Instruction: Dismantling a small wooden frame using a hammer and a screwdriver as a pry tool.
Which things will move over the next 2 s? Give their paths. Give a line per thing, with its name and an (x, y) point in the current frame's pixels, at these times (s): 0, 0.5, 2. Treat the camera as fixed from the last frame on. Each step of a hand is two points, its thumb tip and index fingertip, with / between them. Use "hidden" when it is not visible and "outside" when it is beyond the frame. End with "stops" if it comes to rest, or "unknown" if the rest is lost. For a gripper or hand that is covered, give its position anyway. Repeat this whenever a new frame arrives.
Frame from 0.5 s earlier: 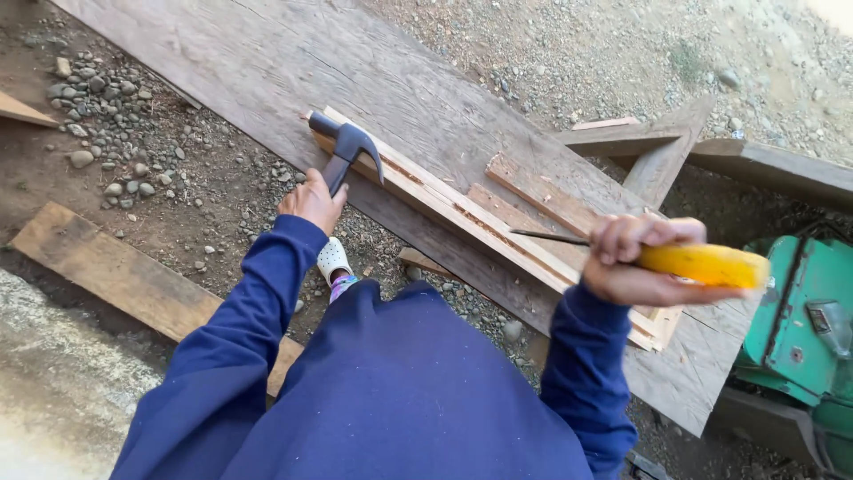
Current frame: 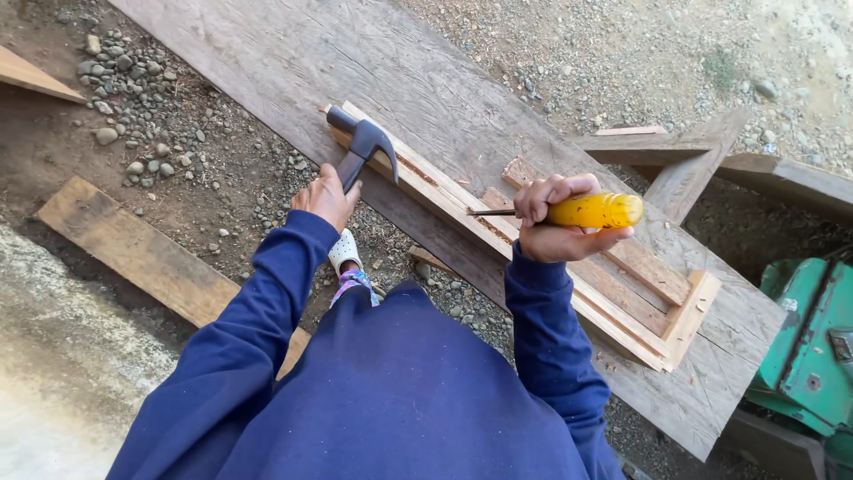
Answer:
yellow-handled screwdriver: (562, 212) (548, 207) (573, 191)
right hand: (635, 236)/(562, 198) (620, 225)/(542, 193) (629, 215)/(570, 175)

